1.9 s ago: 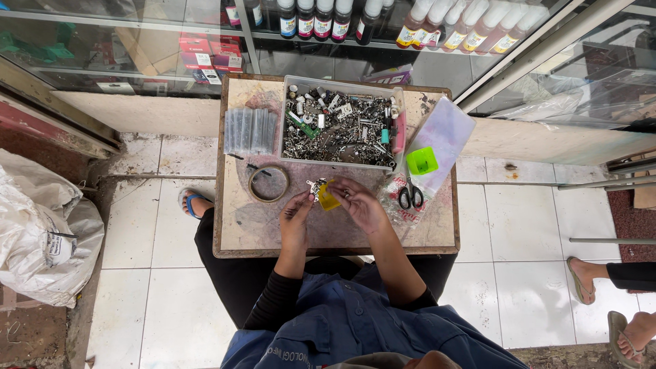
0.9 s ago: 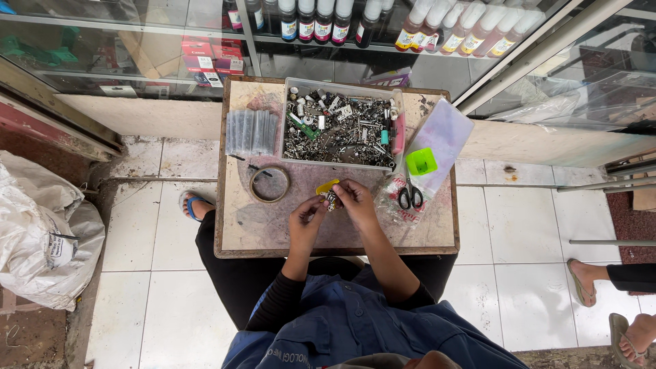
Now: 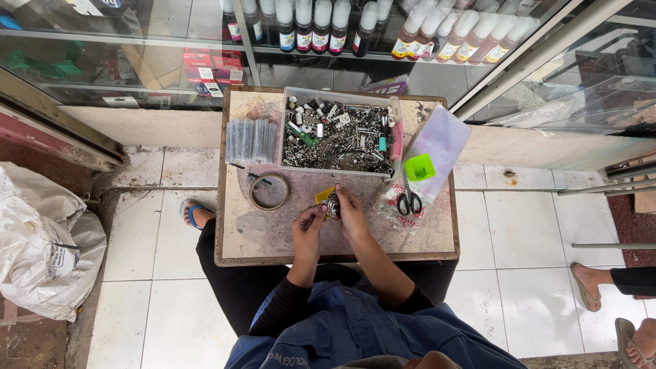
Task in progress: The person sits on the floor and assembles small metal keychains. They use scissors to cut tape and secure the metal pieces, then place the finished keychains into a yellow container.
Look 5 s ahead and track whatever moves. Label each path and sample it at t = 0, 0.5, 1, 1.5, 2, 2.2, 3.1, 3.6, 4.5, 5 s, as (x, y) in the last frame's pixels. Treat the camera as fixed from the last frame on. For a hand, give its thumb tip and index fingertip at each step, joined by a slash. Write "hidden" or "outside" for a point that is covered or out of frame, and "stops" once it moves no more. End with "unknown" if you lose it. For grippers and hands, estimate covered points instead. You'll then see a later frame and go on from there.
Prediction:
right hand: (337, 182)/(330, 193) (358, 180)/(338, 173) (337, 191)/(327, 188) (329, 203)/(330, 199) (327, 195)/(335, 198) (340, 183)/(342, 189) (335, 192)/(330, 202) (336, 193)/(334, 207) (329, 196)/(331, 206) (326, 200)/(325, 208)

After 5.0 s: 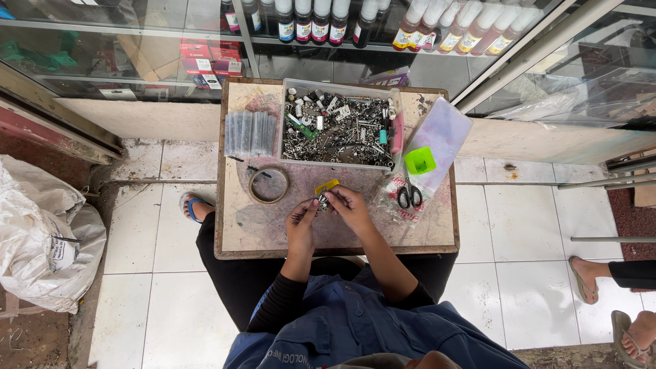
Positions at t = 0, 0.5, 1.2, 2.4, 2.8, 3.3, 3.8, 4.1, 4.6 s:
tangled silver metal bracket with springs: (322, 202) (316, 200) (317, 199) (305, 196) (312, 200) (320, 203) stops
left hand: (318, 199)/(320, 203) (311, 198)/(313, 201) (314, 198)/(316, 205) (302, 199)/(306, 203) (309, 200)/(310, 200) (321, 204)/(322, 205) stops
right hand: (326, 193)/(325, 201) (332, 190)/(330, 194) (327, 193)/(322, 182) (341, 174)/(344, 173) (342, 164)/(343, 170) (317, 193)/(328, 201) (322, 191)/(326, 198) stops

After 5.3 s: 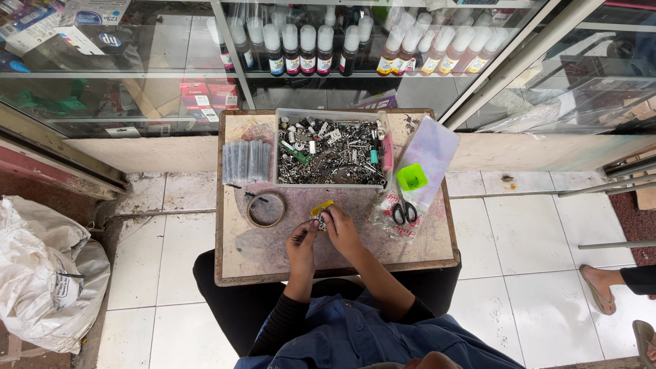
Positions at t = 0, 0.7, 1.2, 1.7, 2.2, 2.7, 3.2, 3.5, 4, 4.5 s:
tangled silver metal bracket with springs: (321, 220) (303, 216) (310, 219) (312, 221) (315, 219) (323, 219) (322, 220) (313, 225) (307, 222) (314, 222)
left hand: (318, 219)/(320, 225) (301, 218)/(303, 223) (307, 219)/(307, 221) (311, 218)/(311, 219) (316, 221)/(317, 222) (322, 226)/(321, 226) (320, 226)/(321, 226) (311, 224)/(311, 225) (306, 221)/(306, 223) (315, 221)/(315, 223)
right hand: (323, 212)/(325, 217) (343, 202)/(339, 207) (333, 205)/(317, 204) (328, 210)/(317, 207) (320, 217)/(321, 223) (319, 224)/(329, 231) (321, 225)/(330, 233) (331, 217)/(335, 225) (358, 203)/(345, 199) (318, 218)/(323, 223)

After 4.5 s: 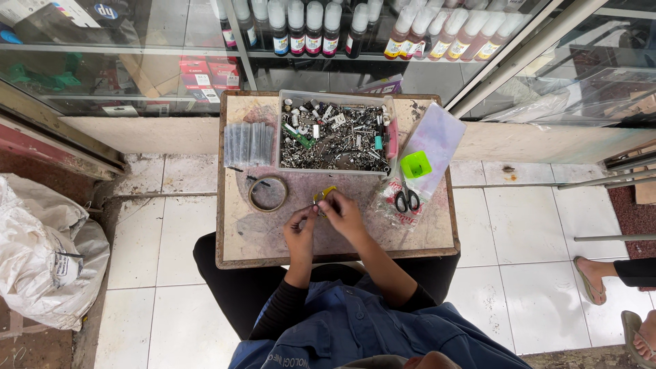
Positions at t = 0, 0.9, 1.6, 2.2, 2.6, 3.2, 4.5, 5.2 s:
tangled silver metal bracket with springs: (316, 207) (326, 217) (289, 209) (318, 209) hidden hidden hidden hidden
left hand: (317, 206)/(317, 208) (320, 210)/(318, 223) (279, 204)/(282, 220) (307, 208)/(314, 219) (297, 211)/(306, 211) (284, 216)/(293, 221) stops
right hand: (320, 203)/(325, 208) (326, 206)/(336, 220) (356, 181)/(336, 176) (315, 218)/(314, 203) (366, 170)/(367, 169) (324, 162)/(326, 160) (333, 166)/(333, 164) (340, 156)/(341, 154)

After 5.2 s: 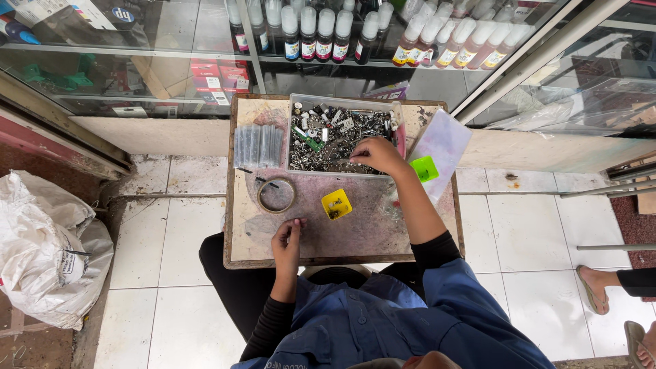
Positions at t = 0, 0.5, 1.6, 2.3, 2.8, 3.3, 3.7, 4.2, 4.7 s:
silver metal bracket with attached spring: hidden hidden (351, 155) (360, 165) (356, 161) (366, 159) (366, 160) (350, 185) (343, 188)
left hand: (297, 219)/(304, 223) (303, 219)/(310, 226) (347, 167)/(348, 162) (359, 169)/(355, 161) (352, 173)/(350, 171) (355, 181)/(355, 179) (324, 136)/(314, 114) (345, 183)/(345, 181) (336, 193)/(337, 195)
right hand: (350, 160)/(351, 158) (354, 150)/(353, 147) (356, 151)/(358, 152) (368, 160)/(369, 168) (362, 162)/(364, 168) (371, 159)/(370, 166) (372, 162)/(371, 169) (356, 181)/(355, 179) (345, 191)/(345, 184)

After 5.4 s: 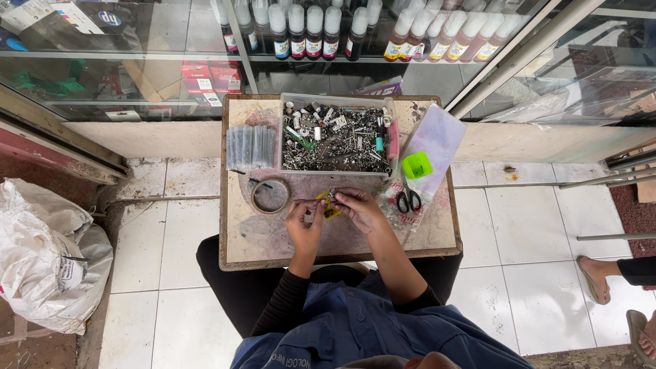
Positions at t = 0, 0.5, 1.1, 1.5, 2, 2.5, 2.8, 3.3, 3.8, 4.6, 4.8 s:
silver metal bracket with attached spring: (330, 200) (310, 183) (327, 209) (334, 214) (318, 212) (331, 213) hidden hidden hidden hidden hidden
left hand: (321, 200)/(320, 205) (301, 195)/(302, 202) (327, 206)/(325, 211) (326, 209)/(325, 212) (304, 211)/(304, 214) (320, 211)/(321, 211) (300, 213)/(306, 214) stops
right hand: (337, 196)/(333, 190) (334, 204)/(329, 196) (327, 206)/(324, 199) (326, 206)/(324, 204) (332, 196)/(330, 195) (333, 209)/(329, 203) (376, 149)/(374, 144) (351, 144)/(350, 141) (359, 140)/(358, 136) (366, 145)/(365, 140) (372, 143)/(371, 137)

